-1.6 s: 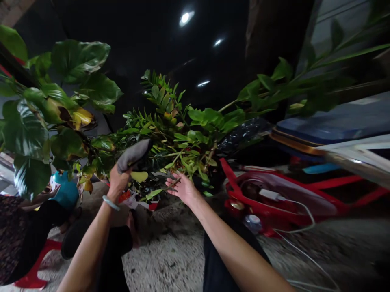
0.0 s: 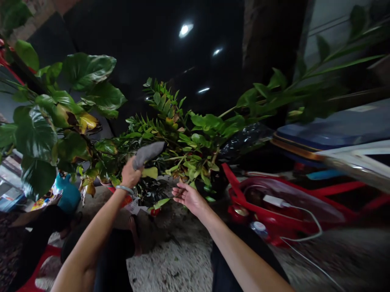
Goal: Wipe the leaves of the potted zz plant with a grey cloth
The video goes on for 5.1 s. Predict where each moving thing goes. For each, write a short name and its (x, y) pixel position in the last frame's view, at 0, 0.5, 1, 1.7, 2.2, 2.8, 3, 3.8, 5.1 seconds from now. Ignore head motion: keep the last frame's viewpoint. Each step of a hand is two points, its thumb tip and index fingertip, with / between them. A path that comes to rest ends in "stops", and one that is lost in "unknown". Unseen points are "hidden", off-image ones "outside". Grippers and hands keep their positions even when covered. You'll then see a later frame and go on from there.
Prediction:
grey and yellow-green cloth: (147, 154) (142, 146) (145, 150) (156, 202) (144, 215) (124, 191) (118, 161) (151, 177) (142, 180)
left hand: (142, 171)/(141, 163) (139, 163)/(137, 156) (140, 166)/(138, 158) (143, 195)/(145, 190) (130, 205)/(137, 192) (112, 194)/(113, 182) (114, 176)/(111, 166) (138, 178)/(140, 170) (132, 184)/(132, 175)
right hand: (178, 185)/(178, 186) (178, 186)/(177, 186) (176, 185)/(176, 187) (175, 188)/(176, 189) (175, 190)/(175, 191) (177, 193)/(177, 190) (177, 193)/(176, 189) (179, 195)/(179, 193) (175, 188)/(176, 184)

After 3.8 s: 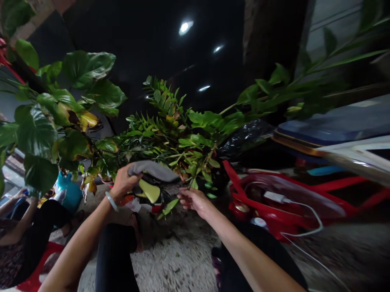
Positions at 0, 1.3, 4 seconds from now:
grey and yellow-green cloth: (152, 174) (144, 177) (138, 173)
left hand: (139, 175)/(142, 167) (133, 182)/(134, 173) (126, 174)/(127, 164)
right hand: (180, 191)/(181, 190) (176, 185)/(177, 181) (177, 186)/(175, 185)

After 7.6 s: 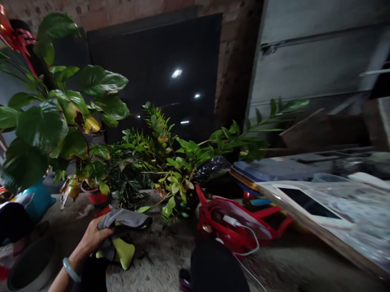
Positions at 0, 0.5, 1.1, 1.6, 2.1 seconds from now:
grey and yellow-green cloth: (122, 225) (114, 220) (123, 212) (135, 217) (154, 219)
left hand: (115, 229)/(118, 220) (107, 221)/(111, 215) (118, 216)/(118, 208) (133, 232)/(130, 217) (151, 270)/(146, 235)

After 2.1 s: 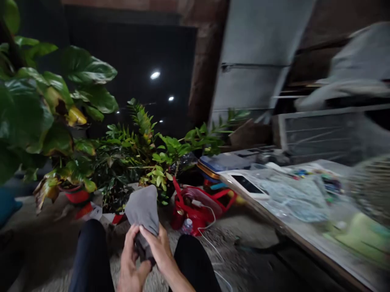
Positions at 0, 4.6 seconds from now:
grey and yellow-green cloth: (143, 213) (131, 168)
left hand: (142, 262)/(135, 229) (97, 190)/(93, 192)
right hand: (138, 227)/(139, 218) (134, 165)/(136, 163)

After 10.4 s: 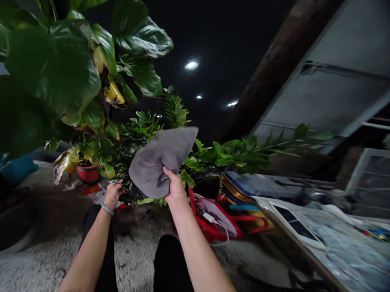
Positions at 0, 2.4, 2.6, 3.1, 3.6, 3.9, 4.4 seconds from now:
grey and yellow-green cloth: (160, 162) (145, 197) (162, 161) (151, 182) (147, 187) (131, 233) (153, 232)
left hand: (124, 184)/(121, 184) (125, 185)/(123, 186) (126, 184)/(125, 185) (124, 184)/(121, 185) (123, 184)/(121, 184) (123, 183)/(119, 181) (154, 246)/(146, 228)
right hand: (160, 172)/(161, 169) (156, 189)/(153, 187) (164, 168)/(164, 166) (161, 182)/(159, 179) (150, 191)/(150, 187) (138, 221)/(136, 220) (156, 238)/(159, 233)

